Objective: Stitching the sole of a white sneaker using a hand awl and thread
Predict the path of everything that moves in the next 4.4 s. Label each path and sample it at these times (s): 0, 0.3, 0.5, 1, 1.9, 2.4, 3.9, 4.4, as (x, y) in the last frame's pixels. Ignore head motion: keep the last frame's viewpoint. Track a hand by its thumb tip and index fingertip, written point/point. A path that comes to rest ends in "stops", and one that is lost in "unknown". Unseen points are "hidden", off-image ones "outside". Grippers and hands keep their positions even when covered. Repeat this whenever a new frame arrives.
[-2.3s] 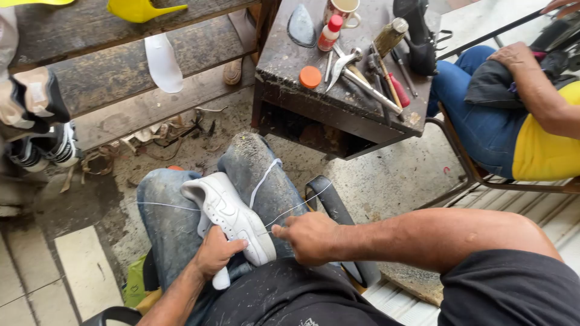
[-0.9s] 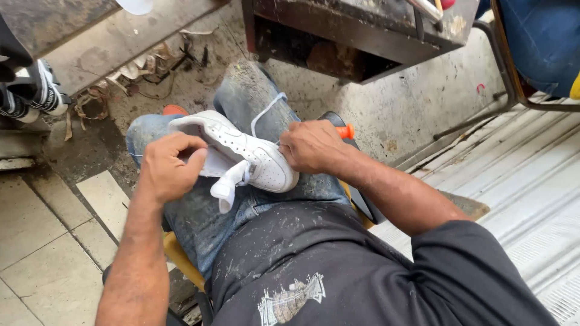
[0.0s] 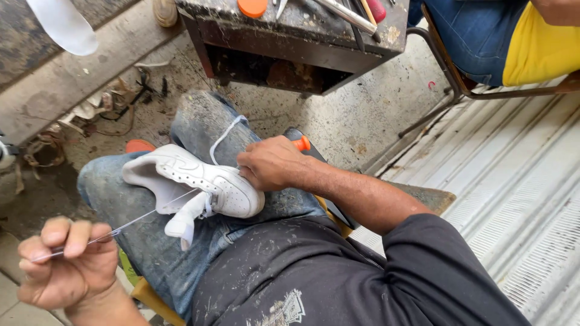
white sneaker: (198, 181) (197, 177) (196, 176) (188, 179) (167, 202) (170, 200) (205, 179) (195, 190)
orange-handled awl: (297, 145) (302, 148) (301, 160) (295, 174) (323, 193) (325, 205) (296, 201) (324, 180)
white stitching thread: (150, 213) (144, 215) (140, 216) (133, 218) (256, 181) (269, 188) (269, 159) (263, 195)
left hand: (29, 263)/(42, 261) (195, 210)/(173, 214) (211, 197)/(214, 196) (224, 207)/(223, 196) (213, 195)/(210, 185) (216, 194)/(217, 187) (230, 186)/(219, 181) (218, 193)/(215, 173)
right hand: (242, 170)/(252, 168) (241, 169)/(256, 171) (238, 182)/(240, 180) (244, 179)/(246, 182) (265, 200)/(272, 173) (313, 224)/(308, 208) (260, 172)/(265, 153) (292, 216)/(279, 208)

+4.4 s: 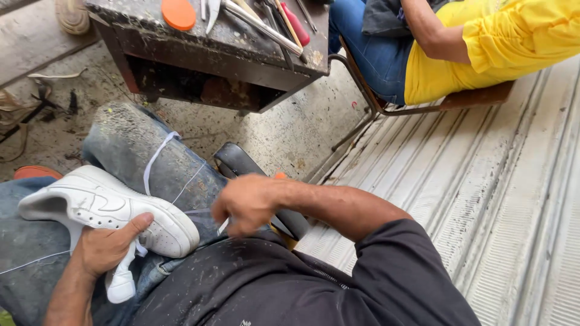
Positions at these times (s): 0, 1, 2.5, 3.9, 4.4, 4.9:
white sneaker: (113, 210) (114, 206) (114, 206) (105, 197) (104, 194) (98, 198)
orange-handled awl: (263, 190) (249, 198) (263, 211) hidden (201, 89) (332, 63)
white stitching thread: (199, 212) (184, 198) (196, 186) (188, 184) stops
left hand: (145, 216)/(141, 195) (73, 272)/(72, 259) outside (145, 234)/(134, 220) (146, 233)/(133, 214) (146, 234)/(136, 221)
right hand: (232, 230)/(218, 224) (201, 192)/(196, 181) (207, 228)/(175, 159) (170, 305)/(126, 310) (223, 111)/(197, 112) (335, 59)/(342, 73)

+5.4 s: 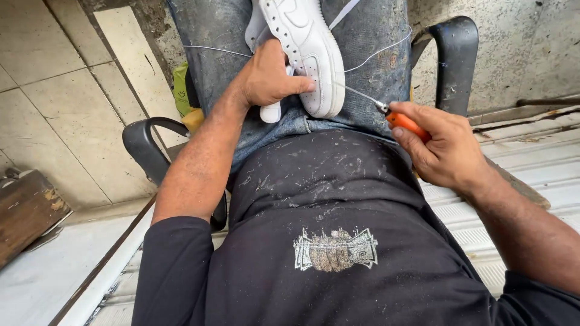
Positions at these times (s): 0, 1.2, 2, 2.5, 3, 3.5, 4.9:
white sneaker: (304, 41) (299, 41) (298, 42) (295, 17) (308, 18) (351, 5) (324, 9)
orange-handled awl: (399, 120) (400, 92) (375, 100) (359, 86) (353, 84) (487, 9) (506, 44)
white stitching thread: (376, 54) (376, 54) (376, 54) (376, 54) (376, 54) (376, 54) (218, 31)
left hand: (310, 85)/(306, 70) (314, 89)/(315, 70) (310, 88)/(307, 71) (300, 80)/(277, 80) (309, 83)/(300, 71) (319, 6)/(305, 37) (357, 59)/(349, 54)
right hand: (397, 132)/(394, 106) (400, 101)/(387, 88) (380, 108)/(367, 92) (382, 108)/(357, 84) (376, 113)/(362, 96) (394, 6)/(388, 25) (394, 32)/(404, 46)

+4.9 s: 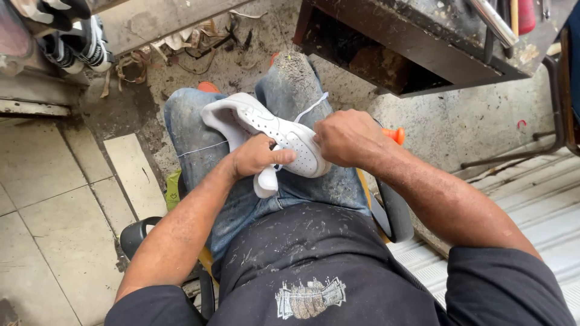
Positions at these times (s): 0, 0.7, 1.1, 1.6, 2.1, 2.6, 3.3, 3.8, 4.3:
white sneaker: (266, 133) (263, 149) (268, 148) (268, 146) (267, 146) (266, 143) (270, 146) (265, 150) (265, 150)
orange-handled awl: (388, 135) (380, 175) (409, 181) (450, 190) (335, 179) hidden hidden hidden hidden
white stitching thread: (204, 148) (333, 140) (343, 162) (339, 174) (325, 166) (327, 188) (346, 178) (183, 164) (327, 168)
left hand: (301, 154)/(299, 151) (288, 155)/(275, 162) (286, 157)/(281, 164) (287, 158)/(282, 160) (285, 158)/(279, 158) (286, 159)/(272, 142) (297, 156)/(277, 157) (147, 161)/(132, 166) (249, 174)/(235, 169)
right hand: (319, 136)/(330, 143) (314, 173)/(320, 165) (355, 172)/(370, 151) (373, 209)/(388, 178) (333, 173)/(332, 166) (365, 218)/(353, 204) (389, 201)/(403, 207) (337, 174)/(323, 169) unknown

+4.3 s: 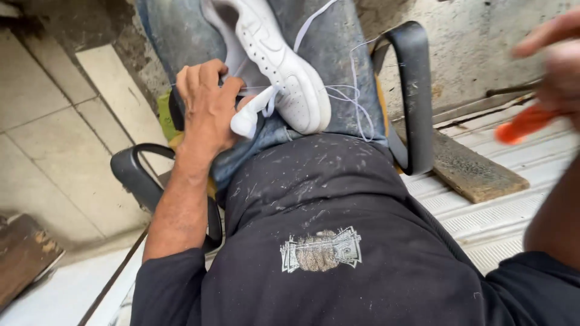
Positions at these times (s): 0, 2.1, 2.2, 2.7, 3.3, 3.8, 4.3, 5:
white sneaker: (276, 63) (280, 66) (279, 63) (281, 71) (282, 73) (282, 76) stops
orange-handled awl: hidden hidden (431, 123) (385, 126) (385, 132) (379, 119) (354, 118) (349, 120)
white stitching thread: (349, 93) (380, 68) (365, 76) stops
left hand: (255, 97)/(237, 89) (255, 89)/(262, 94) (260, 93)/(275, 89) (292, 105)/(282, 74) (290, 106)/(287, 78) (294, 117)/(303, 103) (295, 110)/(292, 113) (298, 111)/(281, 117)

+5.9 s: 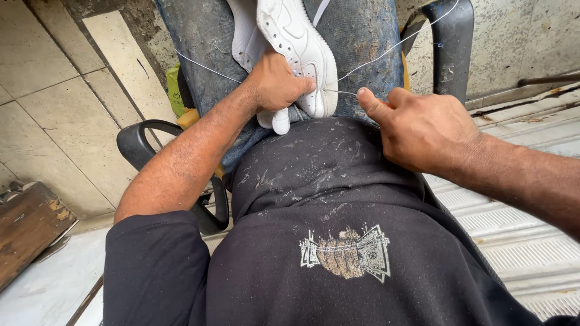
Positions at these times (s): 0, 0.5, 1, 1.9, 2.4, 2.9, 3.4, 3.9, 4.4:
white sneaker: (295, 47) (295, 45) (287, 28) (307, 8) (316, 9) (299, 3) (286, 12) (299, 36) (295, 33)
orange-handled awl: (357, 95) (350, 96) (446, 75) outside outside (509, 30) (456, 89) (504, 91) (428, 132)
white stitching thread: (390, 50) (390, 50) (390, 50) outside outside (197, 11) (402, 22) (382, 79) (389, 72)
left hand: (312, 85)/(301, 91) (313, 85)/(306, 89) (324, 55)/(293, 64) outside outside (335, 15)/(355, 39) (338, 30)/(318, 36) (324, 48)/(326, 56) (308, 66)/(301, 69)
right hand: (383, 126)/(366, 93) (372, 123)/(356, 94) (359, 73)/(366, 71) (394, 14)/(399, 12) (390, 16)/(396, 17) (382, 33)/(393, 35) (369, 54)/(377, 59) (366, 83)/(425, 92) (422, 77)/(422, 78)

